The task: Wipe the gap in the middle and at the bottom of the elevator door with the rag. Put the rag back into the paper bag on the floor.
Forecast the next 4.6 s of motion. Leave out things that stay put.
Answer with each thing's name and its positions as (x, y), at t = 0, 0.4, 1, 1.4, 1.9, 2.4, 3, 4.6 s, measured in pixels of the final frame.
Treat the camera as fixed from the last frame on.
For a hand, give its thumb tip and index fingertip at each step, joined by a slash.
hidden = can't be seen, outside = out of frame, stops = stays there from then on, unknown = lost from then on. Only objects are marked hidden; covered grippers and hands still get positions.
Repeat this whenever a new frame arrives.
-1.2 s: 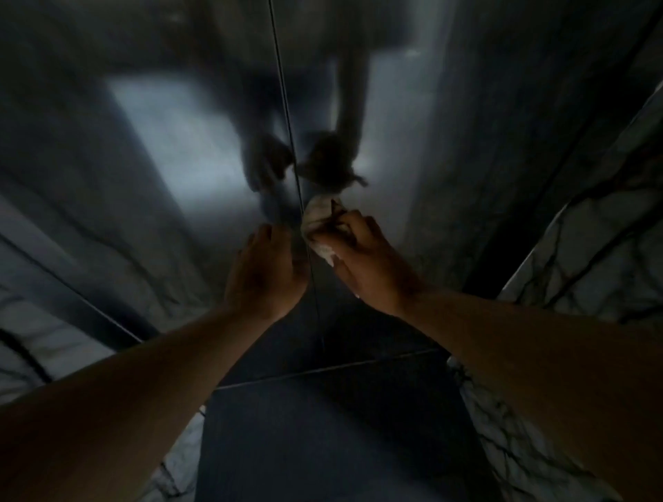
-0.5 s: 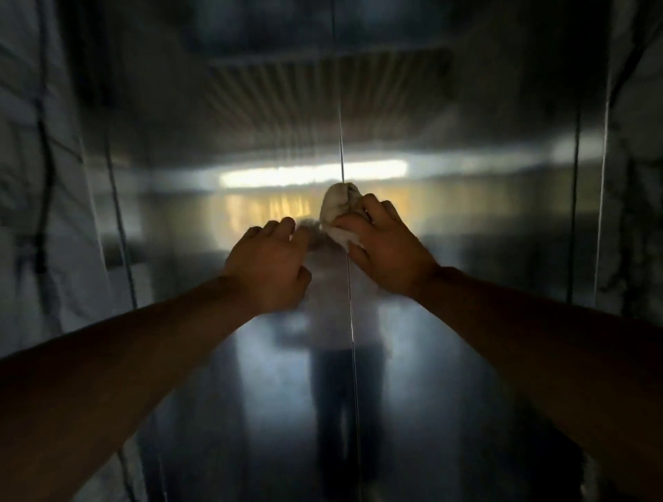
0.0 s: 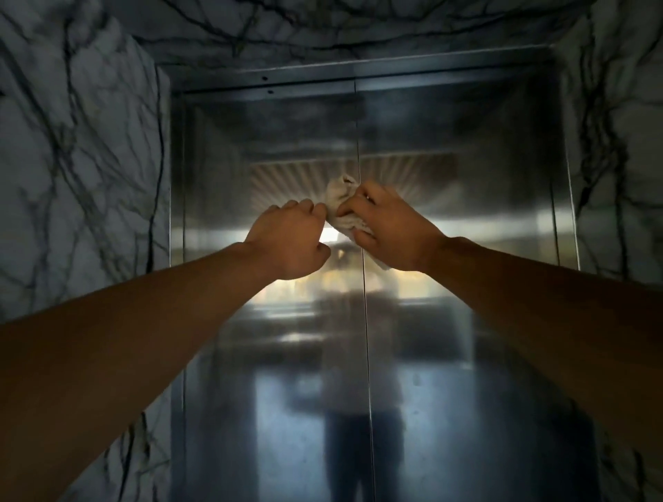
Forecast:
beige cloth rag: (345, 206) (369, 240) (465, 348) outside hidden hidden hidden hidden
left hand: (323, 244)/(317, 221) (339, 265)/(336, 234) (440, 318)/(449, 321) outside unknown
right hand: (353, 230)/(341, 209) (371, 247)/(362, 222) (484, 344)/(486, 319) outside unknown

